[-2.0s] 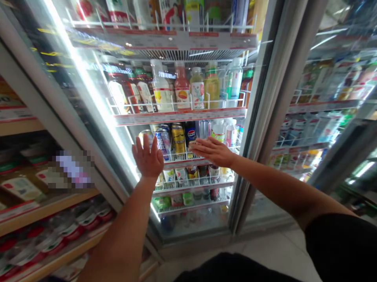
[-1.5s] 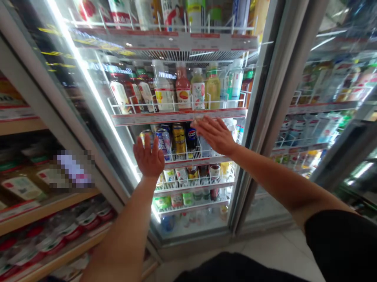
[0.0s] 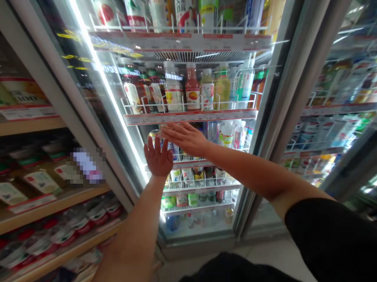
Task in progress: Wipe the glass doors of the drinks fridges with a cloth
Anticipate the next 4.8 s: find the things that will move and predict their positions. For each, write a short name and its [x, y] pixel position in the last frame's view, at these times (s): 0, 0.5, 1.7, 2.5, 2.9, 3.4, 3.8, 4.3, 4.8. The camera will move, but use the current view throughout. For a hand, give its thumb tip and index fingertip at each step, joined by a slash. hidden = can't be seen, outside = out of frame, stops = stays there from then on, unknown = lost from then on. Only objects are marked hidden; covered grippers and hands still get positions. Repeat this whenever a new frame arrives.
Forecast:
small crumpled beige cloth: [163, 131] [165, 99] [233, 119] [174, 96] [152, 90] [146, 108] [170, 100] [195, 82] [166, 62]
right hand: [177, 135]/[160, 128] [180, 116]/[162, 104] [236, 132]/[232, 121] [188, 117]/[172, 105] [169, 113]/[150, 100] [163, 118]/[142, 111] [186, 106]/[167, 96] [207, 94]/[194, 80] [181, 84]/[163, 69]

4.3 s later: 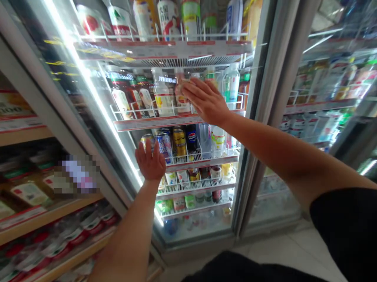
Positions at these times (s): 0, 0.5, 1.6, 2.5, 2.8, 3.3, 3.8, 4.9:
small crumpled beige cloth: [181, 88] [151, 71] [165, 97] [220, 131] [197, 138] [156, 135] [163, 147] [151, 160]
left hand: [162, 155]/[157, 141] [162, 155]/[158, 142] [162, 155]/[159, 143] [163, 154]/[158, 142] [163, 155]/[158, 142] [163, 155]/[159, 143] [166, 160]/[162, 148] [157, 166]/[154, 155]
right hand: [194, 98]/[180, 86] [166, 91]/[149, 77] [179, 108]/[163, 98] [226, 142]/[221, 135] [209, 147]/[199, 142] [170, 144]/[153, 135] [169, 155]/[152, 138] [207, 147]/[199, 138]

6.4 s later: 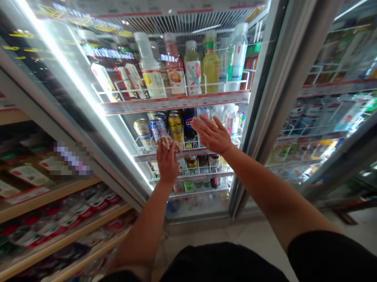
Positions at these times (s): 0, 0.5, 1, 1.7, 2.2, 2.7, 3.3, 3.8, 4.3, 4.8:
small crumpled beige cloth: [169, 144] [176, 136] [162, 138] [137, 152] [124, 143] [144, 136] [175, 136] [191, 139] [187, 152] [159, 143]
left hand: [174, 153]/[175, 141] [180, 147]/[182, 135] [166, 150]/[169, 137] [143, 158]/[140, 147] [136, 153]/[126, 139] [153, 147]/[150, 132] [178, 143]/[164, 129] [168, 150]/[160, 138] [151, 148]/[135, 135] [151, 148]/[137, 135]
right hand: [202, 135]/[193, 124] [201, 135]/[193, 124] [202, 135]/[192, 125] [201, 135]/[192, 125] [201, 135]/[192, 124] [201, 136]/[192, 125] [199, 140]/[194, 123] [200, 139]/[192, 128] [193, 155]/[182, 149] [167, 150]/[154, 142]

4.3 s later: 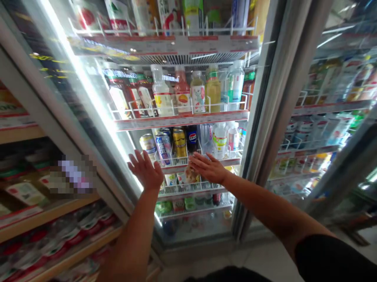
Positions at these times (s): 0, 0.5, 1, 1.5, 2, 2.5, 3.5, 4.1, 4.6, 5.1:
small crumpled beige cloth: [193, 167] [166, 158] [183, 165] [208, 170] [228, 161] [211, 128] [137, 149] [145, 109] [169, 121] [205, 116]
right hand: [198, 170]/[188, 164] [174, 165]/[162, 157] [192, 171]/[181, 165] [217, 168]/[206, 163] [234, 160]/[227, 152] [217, 137]/[212, 126] [144, 150]/[132, 143] [156, 120]/[138, 110] [182, 119]/[165, 109] [213, 122]/[201, 111]

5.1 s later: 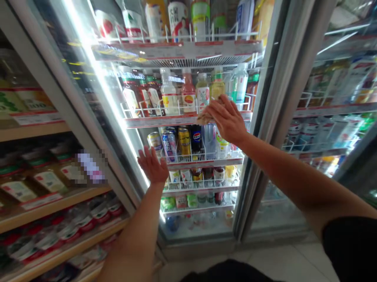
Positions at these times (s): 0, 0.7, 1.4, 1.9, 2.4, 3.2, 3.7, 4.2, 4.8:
small crumpled beige cloth: [209, 115] [187, 111] [126, 112] [134, 110] [180, 110] [224, 132] [189, 152] [148, 146] [154, 156]
left hand: [163, 159]/[152, 147] [154, 154]/[148, 143] [148, 148]/[144, 135] [149, 149]/[145, 134] [150, 149]/[143, 134] [151, 148]/[142, 134] [148, 148]/[142, 134] [151, 153]/[145, 139] [158, 160]/[156, 152]
right hand: [216, 121]/[205, 111] [195, 115]/[184, 104] [133, 113]/[119, 106] [141, 119]/[132, 110] [185, 120]/[178, 109] [229, 140]/[224, 128] [197, 152]/[184, 145] [154, 152]/[139, 143] [196, 148]/[189, 135]

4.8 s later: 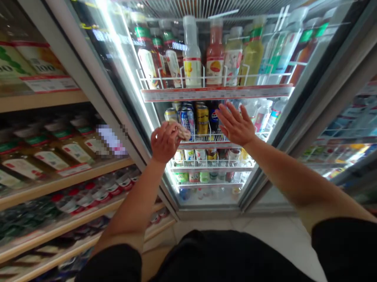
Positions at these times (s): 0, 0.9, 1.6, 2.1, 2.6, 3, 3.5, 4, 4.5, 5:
small crumpled beige cloth: [176, 132] [152, 118] [144, 64] [180, 84] [198, 69] [210, 73] [194, 90] [180, 105] [179, 123] [152, 125]
left hand: [180, 138]/[177, 128] [159, 122]/[152, 108] [154, 74]/[147, 53] [184, 83]/[185, 69] [207, 77]/[208, 66] [221, 83]/[223, 75] unknown

